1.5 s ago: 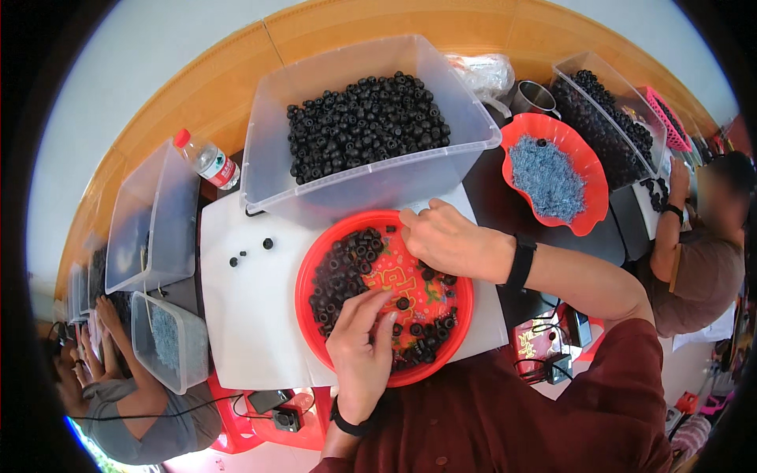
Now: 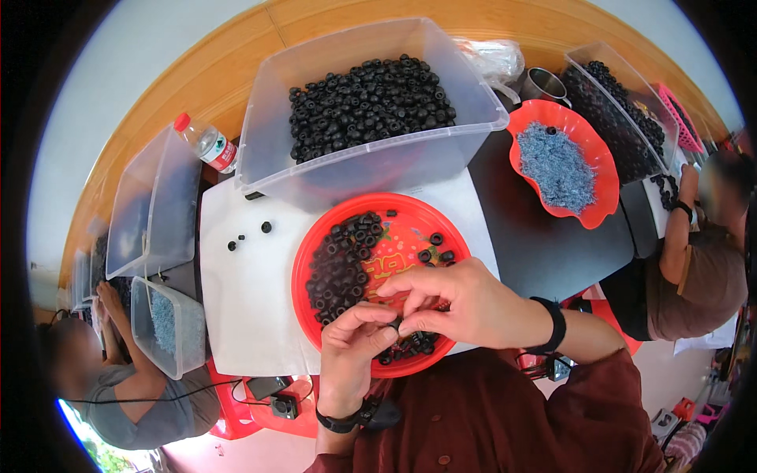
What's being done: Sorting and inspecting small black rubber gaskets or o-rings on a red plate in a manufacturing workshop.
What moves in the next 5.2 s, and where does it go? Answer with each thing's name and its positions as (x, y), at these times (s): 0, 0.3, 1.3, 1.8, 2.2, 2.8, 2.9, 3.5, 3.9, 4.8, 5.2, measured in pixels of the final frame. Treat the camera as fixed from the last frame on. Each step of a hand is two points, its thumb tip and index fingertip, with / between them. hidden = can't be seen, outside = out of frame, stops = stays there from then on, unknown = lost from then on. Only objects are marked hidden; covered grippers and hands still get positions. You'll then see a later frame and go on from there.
small black rubber ring piece: (395, 323) (404, 326) (368, 307) (371, 311) (402, 317) (401, 321) (403, 322) (404, 318) (401, 313) stops
left hand: (392, 333)/(388, 312) (409, 342)/(403, 316) (353, 312)/(361, 296) (355, 314)/(364, 299) (383, 311)/(397, 293) (382, 316)/(397, 304) (384, 317)/(398, 303) (389, 312)/(399, 298) (390, 317)/(396, 294) (401, 312)/(386, 276) (392, 309)/(381, 274)
right hand: (408, 326)/(392, 298) (412, 333)/(388, 303) (459, 255)/(460, 249) (456, 279)/(455, 275) (417, 311)/(400, 296) (422, 318)/(386, 301) (420, 321)/(396, 305) (418, 314)/(396, 294) (415, 309)/(403, 291) (433, 314)/(413, 294) (419, 321)/(398, 294)

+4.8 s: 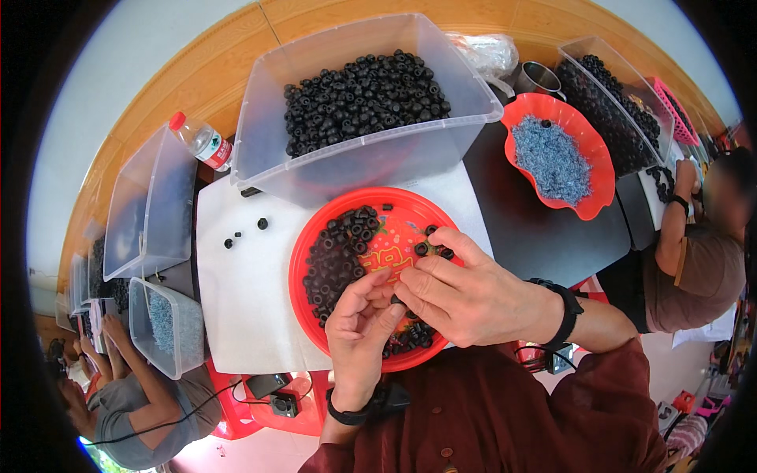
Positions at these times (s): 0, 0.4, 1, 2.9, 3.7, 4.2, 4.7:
small black rubber ring piece: (397, 302) (398, 305) (407, 308) (415, 315) (413, 308) (414, 329) (414, 311)
left hand: (399, 306)/(384, 270) (390, 303)/(378, 268) (395, 306)/(401, 287) (401, 316)/(416, 296) (406, 311)/(417, 296) (424, 330)/(421, 308) (423, 317)/(420, 293)
right hand: (432, 307)/(411, 288) (418, 314)/(396, 287) (413, 316)/(400, 285) (424, 321)/(414, 293) (430, 320)/(425, 281) (414, 315)/(453, 346) (411, 292)/(452, 321)

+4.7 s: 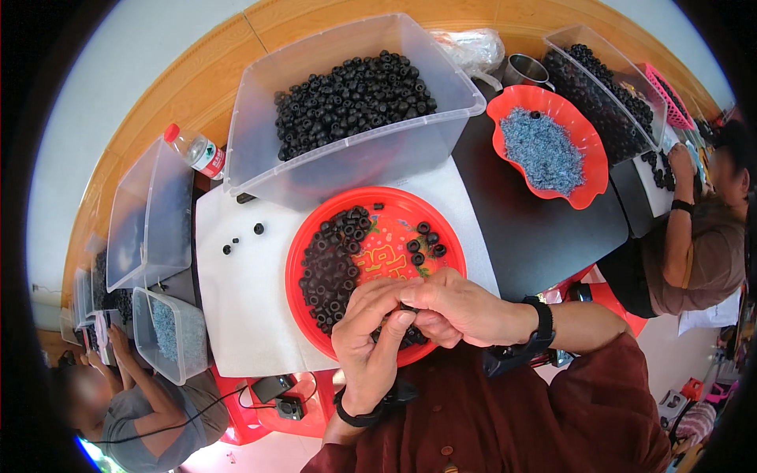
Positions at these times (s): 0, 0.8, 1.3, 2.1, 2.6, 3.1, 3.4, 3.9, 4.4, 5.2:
small black rubber ring piece: (406, 307) (407, 303) (408, 301) (403, 298) (402, 297) (400, 297) (406, 300) (413, 298) (416, 300) (420, 303)
left hand: (416, 313)/(412, 290) (402, 308)/(409, 290) (404, 308)/(404, 284) (404, 306)/(403, 284) (401, 299)/(406, 282) (399, 303)/(399, 282) (396, 305)/(394, 287) (404, 302)/(398, 285) (403, 302)/(406, 287) (421, 311)/(417, 290)
right hand: (402, 288)/(445, 316) (398, 293)/(431, 321) (403, 278)/(434, 311) (407, 278)/(430, 314) (404, 280)/(426, 312) (400, 281)/(423, 316) (402, 278)/(429, 312) (402, 274)/(433, 306) (403, 280)/(441, 309) (415, 288)/(449, 309)

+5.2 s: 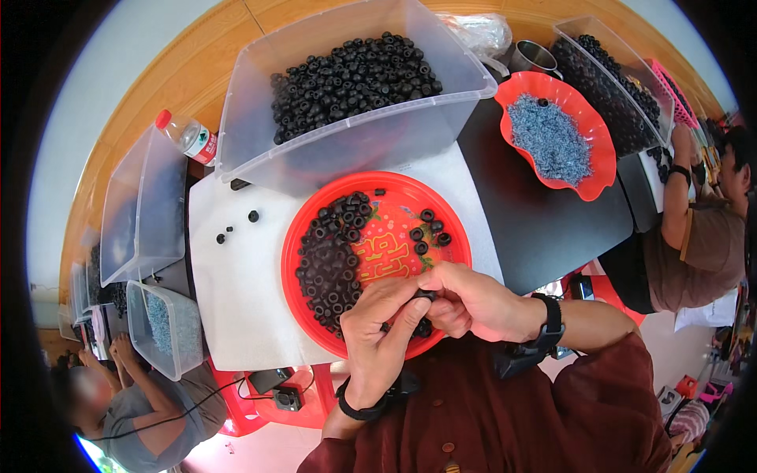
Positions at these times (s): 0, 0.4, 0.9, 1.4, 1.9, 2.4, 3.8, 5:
small black rubber ring piece: (425, 294) (421, 289) (435, 163) hidden hidden hidden hidden hidden
small black rubber ring piece: hidden hidden hidden hidden hidden (347, 285) hidden (349, 300)
left hand: (425, 303)/(421, 281) (418, 302)/(415, 278) (350, 291)/(355, 277) (360, 291)/(362, 278) (383, 295)/(374, 273) (345, 290)/(340, 273) (370, 297)/(379, 281) (330, 300)/(341, 289)
right hand: (419, 279)/(455, 301) (417, 271)/(457, 302) (451, 162)/(431, 242) (432, 229)/(421, 219) (389, 285)/(391, 276) (374, 231)/(377, 231) (390, 297)/(390, 266) (435, 270)/(433, 261)

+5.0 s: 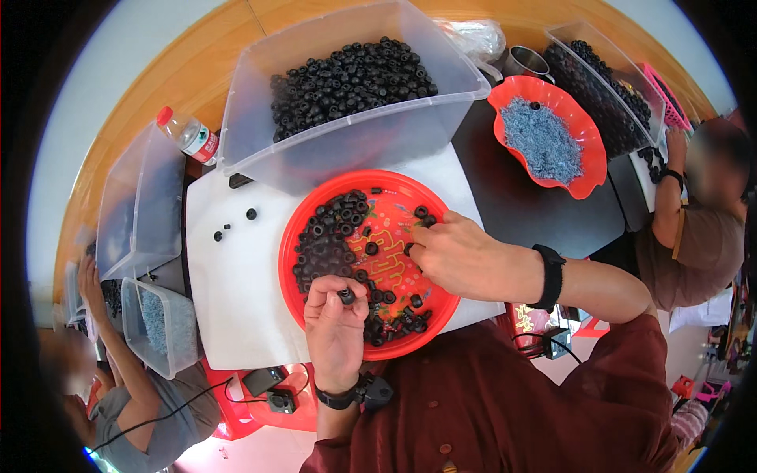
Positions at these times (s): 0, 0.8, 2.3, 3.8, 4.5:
small black rubber ring piece: (345, 296) (388, 293) (399, 294) (404, 289) (398, 298)
left hand: (327, 296)/(338, 285) (374, 295)/(386, 277) (385, 295)/(390, 265) (388, 286)/(399, 264) (407, 304)/(400, 279)
right hand: (430, 268)/(427, 259) (407, 296)/(388, 283) (411, 303)/(393, 276) (407, 298)/(392, 269) (400, 276)/(427, 321)

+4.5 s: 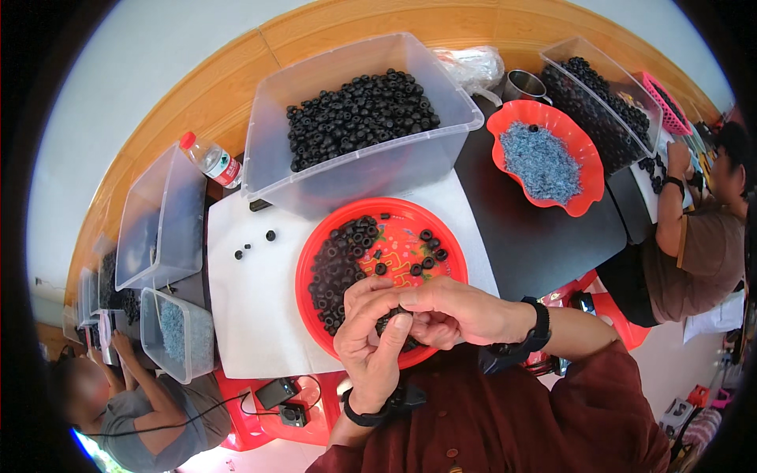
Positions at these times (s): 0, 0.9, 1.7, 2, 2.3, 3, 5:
small black rubber ring piece: (401, 311) (410, 295) (403, 295) (400, 294) (394, 299) (384, 298) (349, 305)
left hand: (409, 317)/(403, 295) (404, 300)/(406, 280) (393, 299)/(399, 281) (392, 304)/(396, 281) (389, 303)/(396, 284) (378, 304)/(386, 283) (342, 309)/(346, 294)
right hand: (402, 292)/(428, 332) (408, 275)/(429, 309) (403, 275)/(418, 314) (409, 271)/(433, 317) (416, 277)/(410, 270) (442, 262)/(439, 254) (537, 255)/(529, 255)

